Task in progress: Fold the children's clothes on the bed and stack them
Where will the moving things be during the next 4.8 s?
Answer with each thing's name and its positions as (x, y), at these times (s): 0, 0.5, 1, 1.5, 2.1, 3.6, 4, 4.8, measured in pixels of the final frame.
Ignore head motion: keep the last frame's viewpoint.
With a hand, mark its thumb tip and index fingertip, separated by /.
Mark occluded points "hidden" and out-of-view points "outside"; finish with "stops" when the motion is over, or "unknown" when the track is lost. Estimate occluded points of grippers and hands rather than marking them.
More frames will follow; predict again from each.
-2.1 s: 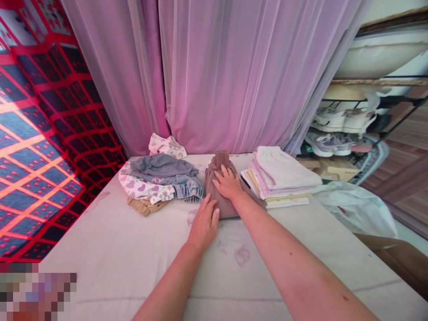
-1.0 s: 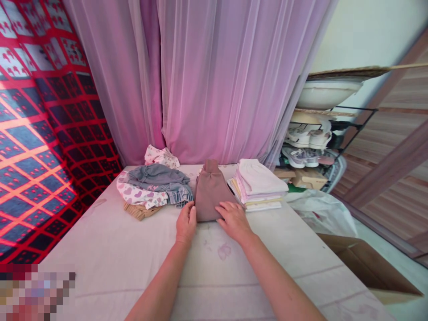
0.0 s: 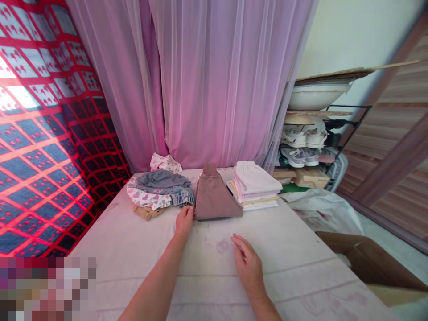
left hand: (191, 207)/(194, 210) (181, 252)/(185, 251) (153, 302)/(156, 280) (150, 314)/(154, 290) (154, 319)/(155, 287) (140, 290)/(146, 289) (134, 291)/(141, 287) (135, 290)/(140, 287)
right hand: (237, 246)/(230, 239) (238, 251)/(230, 247) (248, 287)/(237, 278) (247, 292)/(239, 281) (238, 264)/(234, 256) (226, 261)/(221, 254) stops

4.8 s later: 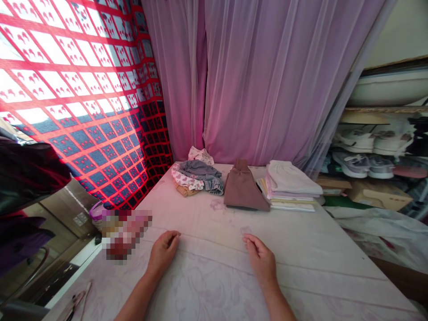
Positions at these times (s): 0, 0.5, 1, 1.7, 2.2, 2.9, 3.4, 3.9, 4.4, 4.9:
blue-gray ruffled shorts: (199, 170) (199, 170) (199, 170) (199, 170) (199, 169) (205, 174) (212, 221) (212, 224) (220, 223) (224, 228)
left hand: (177, 237)/(179, 237) (177, 236)/(180, 237) (177, 237)/(180, 237) (183, 215)/(186, 216) (199, 185)/(199, 179) (198, 175)/(199, 185) (199, 218)/(200, 225) (197, 224)/(199, 223) (222, 257)/(230, 257) (205, 236)/(209, 227)
right hand: (248, 240)/(243, 237) (247, 240)/(242, 236) (246, 239)/(241, 236) (265, 222)/(264, 216) (262, 221)/(261, 215) (260, 219)/(259, 215) (256, 222)/(253, 218) (236, 229)/(234, 226) (231, 237)/(234, 220) (253, 229)/(255, 224)

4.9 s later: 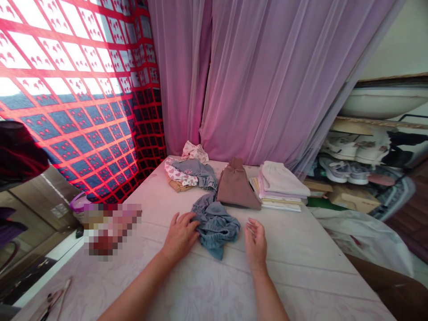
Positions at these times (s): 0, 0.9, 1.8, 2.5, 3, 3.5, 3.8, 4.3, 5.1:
blue-gray ruffled shorts: (216, 225) (214, 198) (204, 219) (212, 237) (210, 237) (211, 237) (211, 236) stops
left hand: (197, 232)/(201, 223) (187, 191)/(191, 186) (222, 256)/(231, 249) (191, 218)/(187, 217) (179, 220)/(178, 218) (186, 234)/(179, 219) (186, 244)/(185, 224) (177, 237)/(181, 224) (178, 264)/(181, 259)
right hand: (245, 226)/(247, 221) (242, 181)/(240, 178) (253, 220)/(245, 214) (251, 235)/(248, 231) (249, 237)/(246, 231) (246, 238)/(245, 234) (238, 245)/(237, 235) (241, 249)/(241, 236) (242, 259)/(237, 252)

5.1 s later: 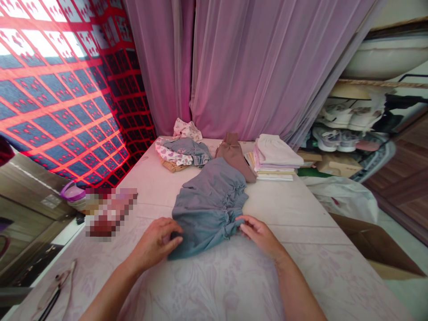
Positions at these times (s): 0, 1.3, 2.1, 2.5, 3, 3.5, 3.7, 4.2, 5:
blue-gray ruffled shorts: (209, 207) (211, 198) (212, 205) (205, 215) stops
left hand: (180, 237)/(182, 232) (171, 209)/(175, 211) (203, 180)/(203, 183) (215, 198)/(214, 206) (189, 210)/(189, 214) (173, 224)/(181, 222) (174, 224)/(181, 221) (181, 219)/(183, 214) (173, 200)/(173, 195)
right hand: (239, 227)/(235, 221) (246, 224)/(244, 223) (230, 200)/(227, 202) (218, 225)/(217, 231) (229, 234)/(226, 239) (235, 240)/(227, 238) (235, 239)/(228, 237) stops

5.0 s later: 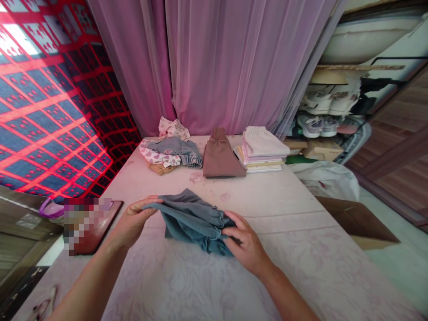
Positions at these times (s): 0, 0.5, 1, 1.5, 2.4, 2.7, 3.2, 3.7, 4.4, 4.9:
blue-gray ruffled shorts: (194, 221) (194, 221) (193, 223) (198, 202) (196, 203) (190, 203) (190, 199) (189, 202) (188, 202) (184, 202)
left hand: (158, 208)/(159, 202) (158, 216)/(155, 213) (152, 215)/(150, 211) (156, 198)/(156, 197) (176, 223)/(170, 211) (164, 227)/(158, 212) (186, 224)/(189, 217) (221, 205)/(223, 209) (217, 208)/(223, 204) (210, 201)/(218, 197)
right hand: (229, 235)/(221, 235) (233, 226)/(227, 223) (234, 223)/(229, 218) (249, 190)/(241, 186) (189, 164)/(178, 157) (209, 183)/(205, 180) (231, 205)/(229, 200) (234, 204)/(233, 204) (233, 204)/(232, 203) (227, 208)/(220, 205)

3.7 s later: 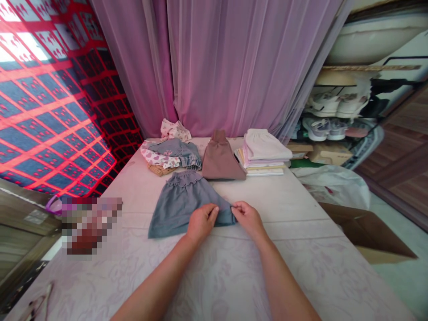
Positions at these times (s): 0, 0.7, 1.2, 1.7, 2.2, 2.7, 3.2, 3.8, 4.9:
left hand: (217, 209)/(219, 214) (214, 212)/(219, 208) (206, 205)/(214, 201) (209, 206)/(209, 205) (209, 211)/(211, 207) (206, 202)/(211, 198) (212, 211)/(216, 206) (205, 205)/(206, 203) (201, 211)/(207, 206)
right hand: (231, 208)/(231, 208) (230, 208)/(230, 207) (224, 213)/(217, 209) (220, 215)/(214, 212) (217, 218)/(215, 212) (218, 220)/(211, 211) (221, 222)/(218, 215) (217, 223)/(212, 219) (219, 218)/(212, 211)

